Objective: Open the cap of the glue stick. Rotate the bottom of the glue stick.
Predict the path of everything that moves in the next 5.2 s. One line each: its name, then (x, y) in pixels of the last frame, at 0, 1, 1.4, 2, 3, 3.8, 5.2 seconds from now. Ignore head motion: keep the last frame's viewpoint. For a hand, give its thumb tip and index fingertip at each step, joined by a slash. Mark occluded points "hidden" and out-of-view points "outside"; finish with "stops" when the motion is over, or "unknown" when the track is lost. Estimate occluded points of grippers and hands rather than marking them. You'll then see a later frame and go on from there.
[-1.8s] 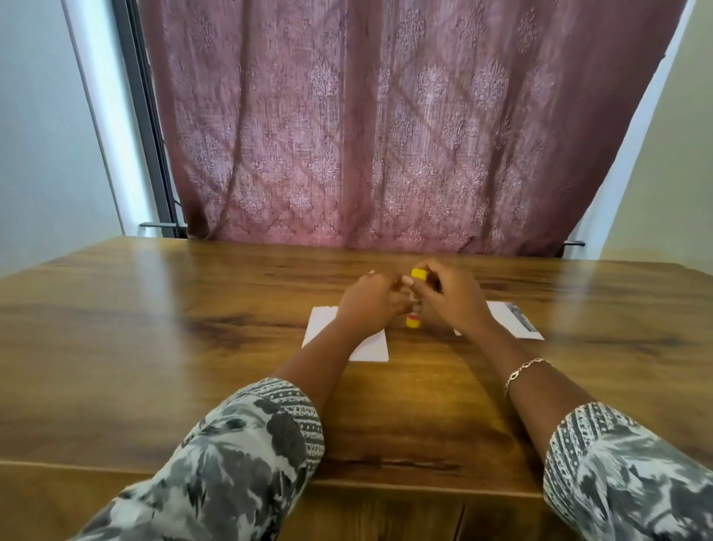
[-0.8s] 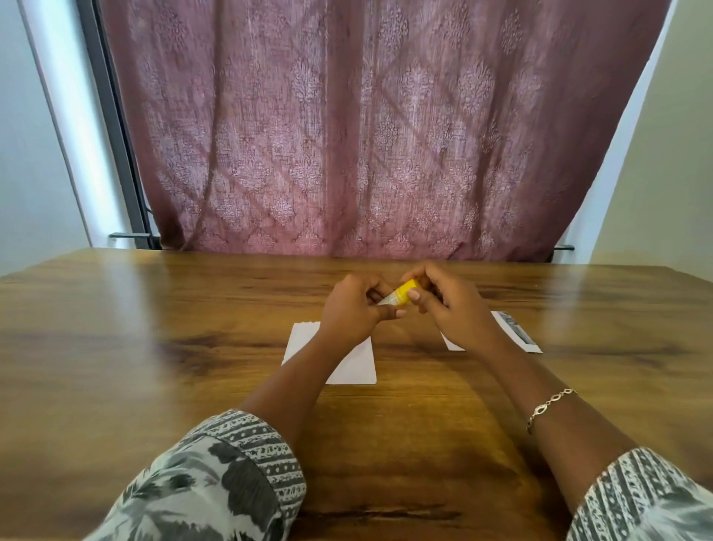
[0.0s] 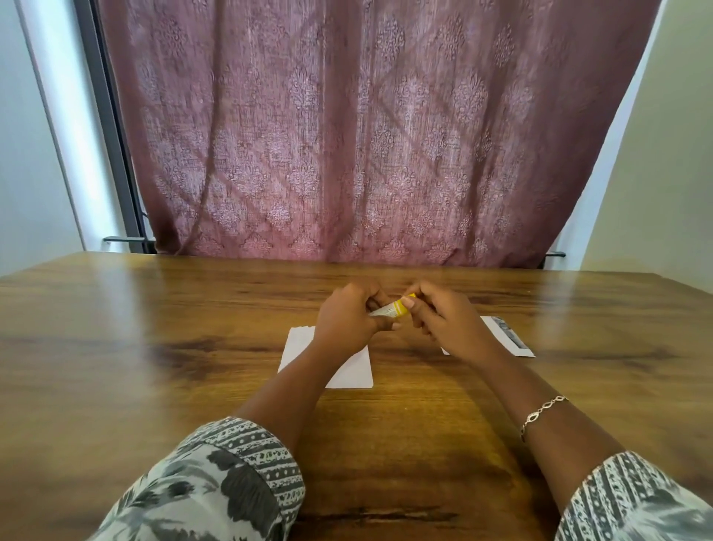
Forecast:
glue stick tube: (385, 312) (395, 320) (385, 312) (383, 316) (384, 298) (392, 299) (389, 293)
yellow glue cap: (409, 301) (440, 310) (525, 338) (546, 369) stops
left hand: (402, 324)/(389, 309) (405, 321)/(399, 308) (398, 319)/(386, 302) (399, 314)/(380, 302) (398, 297)/(381, 291) (398, 302)/(398, 287) (393, 291)/(394, 284)
right hand: (401, 298)/(399, 300) (435, 315)/(424, 306) (511, 346)/(508, 327) (536, 379)/(530, 354) (370, 324)/(377, 299) (376, 320)/(381, 295) (375, 321)/(376, 303)

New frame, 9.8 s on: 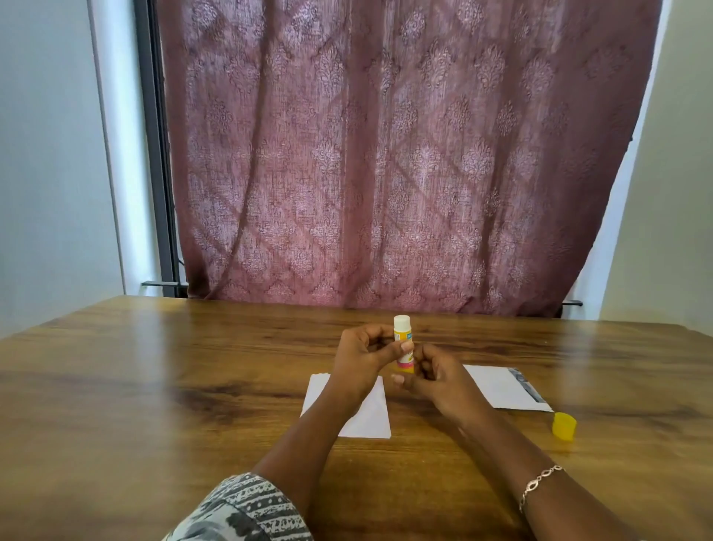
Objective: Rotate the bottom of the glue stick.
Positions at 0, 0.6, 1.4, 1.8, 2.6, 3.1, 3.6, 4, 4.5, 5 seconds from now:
left hand: (408, 342)/(412, 335) (406, 342)/(408, 336) (405, 338)/(406, 333) (405, 337)/(410, 336) (407, 340)/(402, 334) (405, 338)/(402, 334) (404, 337)/(404, 336) (401, 337)/(406, 335) (410, 343)/(415, 341) (348, 369)/(346, 365)
right hand: (387, 371)/(393, 355) (389, 371)/(389, 356) (393, 366)/(384, 360) (394, 367)/(383, 366) (387, 371)/(382, 356) (391, 367)/(379, 363) (396, 363)/(380, 368) (394, 365)/(382, 368) (399, 349)/(384, 358) (404, 354)/(392, 348)

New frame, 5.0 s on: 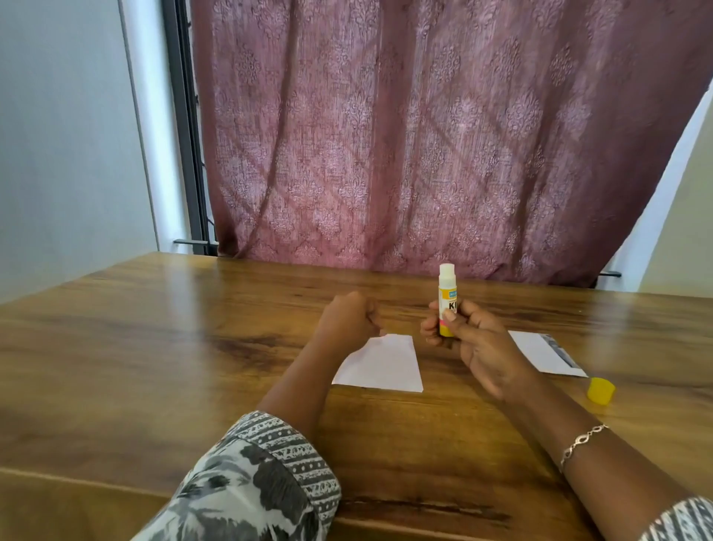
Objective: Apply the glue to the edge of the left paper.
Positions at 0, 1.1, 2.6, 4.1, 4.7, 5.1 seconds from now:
glue stick tube: (448, 301) (446, 309) (429, 315) (429, 325) (432, 337) (435, 347)
left hand: (380, 326)/(378, 323) (392, 366)/(401, 338) stops
right hand: (439, 312)/(428, 306) (432, 303)/(428, 302) (413, 317)/(419, 314) (410, 332)/(414, 324) (411, 342)/(409, 334) (414, 351)/(415, 343)

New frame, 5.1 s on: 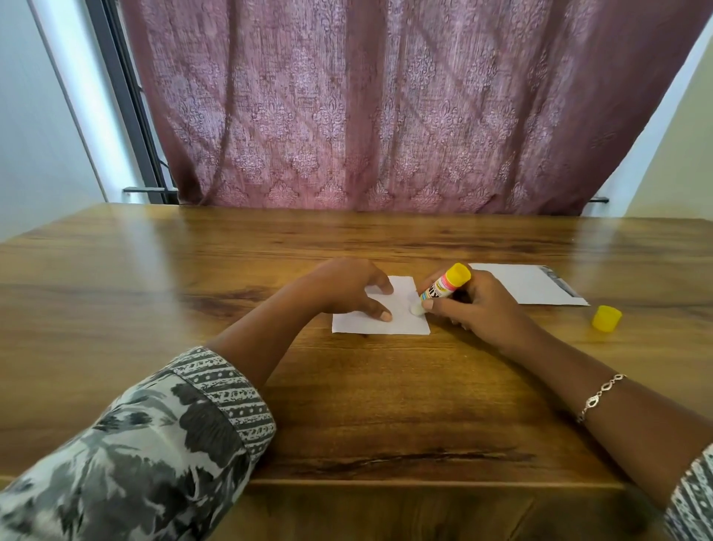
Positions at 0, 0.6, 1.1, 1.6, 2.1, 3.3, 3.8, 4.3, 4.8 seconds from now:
glue stick tube: (440, 290) (445, 297) (461, 275) (469, 266) (460, 263) (449, 260) (446, 262) (446, 266) (450, 274)
plain white paper square: (380, 306) (380, 305) (382, 304) (381, 304) (391, 310) (400, 304) stops
left hand: (391, 312)/(394, 286) (392, 312)/(394, 286) (374, 308)/(408, 301) (377, 307)/(402, 289) (406, 305)/(399, 279) (403, 300)/(403, 293) stops
right hand: (417, 296)/(419, 287) (422, 308)/(419, 293) (442, 279)/(435, 278) (450, 268)/(445, 264) (442, 265)/(436, 260) (433, 262)/(435, 259) (431, 264)/(431, 255) (429, 270)/(432, 261) (429, 281)/(430, 273)

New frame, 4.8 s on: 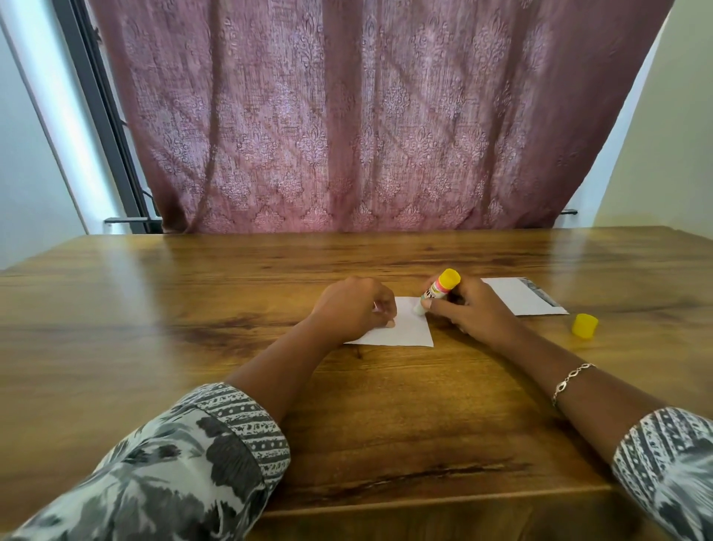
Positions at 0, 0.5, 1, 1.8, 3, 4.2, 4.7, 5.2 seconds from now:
glue stick tube: (437, 291) (441, 305) (453, 299) (460, 283) (439, 281) (425, 299) (412, 313) (414, 302)
left hand: (393, 317)/(395, 312) (391, 320)/(394, 312) (383, 317)/(396, 313) (391, 318)/(379, 300) (395, 317)/(379, 298) (390, 312)/(378, 296) (390, 310)/(377, 295) (385, 304)/(378, 296)
right hand: (418, 299)/(418, 291) (423, 312)/(420, 307) (438, 306)/(430, 303) (443, 283)/(438, 281) (424, 278)/(429, 282) (407, 304)/(407, 296) (391, 326)/(388, 317) (394, 311)/(390, 305)

